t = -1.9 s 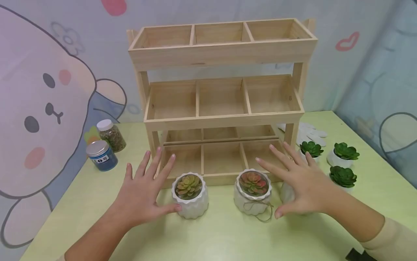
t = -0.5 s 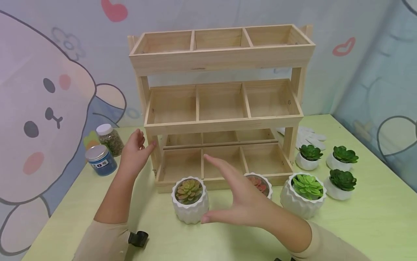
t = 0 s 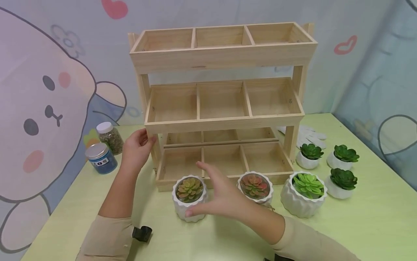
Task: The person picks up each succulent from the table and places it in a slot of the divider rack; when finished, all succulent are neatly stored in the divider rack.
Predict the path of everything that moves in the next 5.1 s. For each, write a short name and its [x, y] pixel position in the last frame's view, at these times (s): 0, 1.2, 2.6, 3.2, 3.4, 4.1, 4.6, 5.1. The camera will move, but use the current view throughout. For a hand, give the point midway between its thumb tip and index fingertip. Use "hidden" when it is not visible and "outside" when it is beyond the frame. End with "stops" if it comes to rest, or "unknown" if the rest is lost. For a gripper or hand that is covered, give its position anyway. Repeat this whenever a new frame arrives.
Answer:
olive succulent in white ribbed pot: [190, 198] [190, 198] [174, 168] [175, 156] [178, 154] [177, 159] stops
right hand: [191, 182] [188, 189] [173, 159] [175, 148] [177, 146] [177, 151] stops

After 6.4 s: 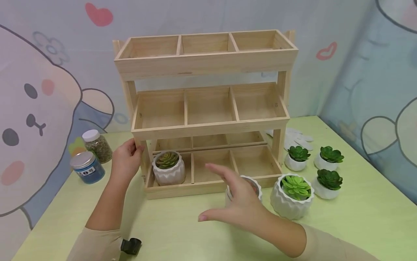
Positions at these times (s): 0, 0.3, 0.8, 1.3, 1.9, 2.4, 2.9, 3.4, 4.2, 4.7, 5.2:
reddish succulent in white pot with twine: [248, 188] [248, 188] [248, 188] [243, 198] [244, 196] [231, 185] [214, 160] [209, 157] [207, 161] stops
right hand: [201, 186] [223, 185] [237, 186] [237, 188] [236, 186] [226, 174] [211, 153] [206, 150] [205, 153] stops

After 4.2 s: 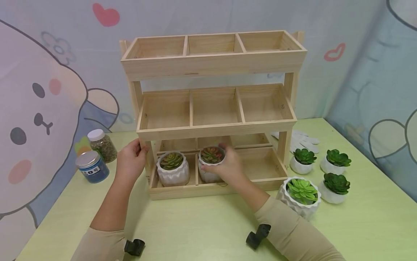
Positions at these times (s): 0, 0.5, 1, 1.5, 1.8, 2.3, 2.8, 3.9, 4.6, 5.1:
bright green succulent in white ribbed pot: [300, 197] [300, 197] [300, 197] [300, 197] [300, 197] [300, 197] [300, 197] [299, 199] [297, 197] [278, 175]
right hand: [209, 154] [210, 155] [210, 156] [214, 158] [219, 168] [239, 177] [267, 180] [290, 187] [286, 183] [269, 164]

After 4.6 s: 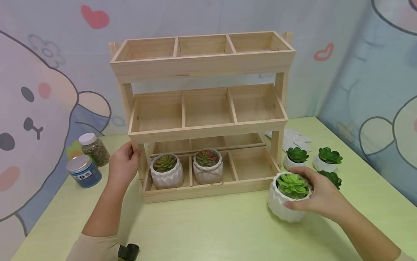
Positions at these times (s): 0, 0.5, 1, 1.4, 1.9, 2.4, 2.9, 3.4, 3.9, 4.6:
bright green succulent in white ribbed pot: [289, 196] [270, 174] [255, 154] [250, 156] stops
right hand: [280, 182] [262, 163] [250, 146] [246, 148] [246, 150] [245, 151] [257, 153] [304, 153] [322, 166] [316, 179]

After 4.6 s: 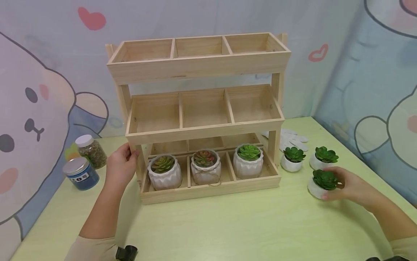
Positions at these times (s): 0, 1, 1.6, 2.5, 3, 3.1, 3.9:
dark green succulent in small white pot: [323, 184] [316, 175] [264, 185] [182, 191] [151, 165] [149, 158] [150, 110]
right hand: [313, 178] [304, 171] [257, 183] [183, 191] [155, 168] [153, 161] [155, 114]

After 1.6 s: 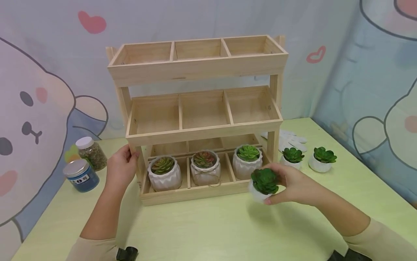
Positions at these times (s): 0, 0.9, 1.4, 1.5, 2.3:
dark green succulent in small white pot: [263, 185] [182, 191] [152, 166] [149, 158] [150, 111]
right hand: [256, 183] [183, 191] [155, 168] [153, 161] [155, 115]

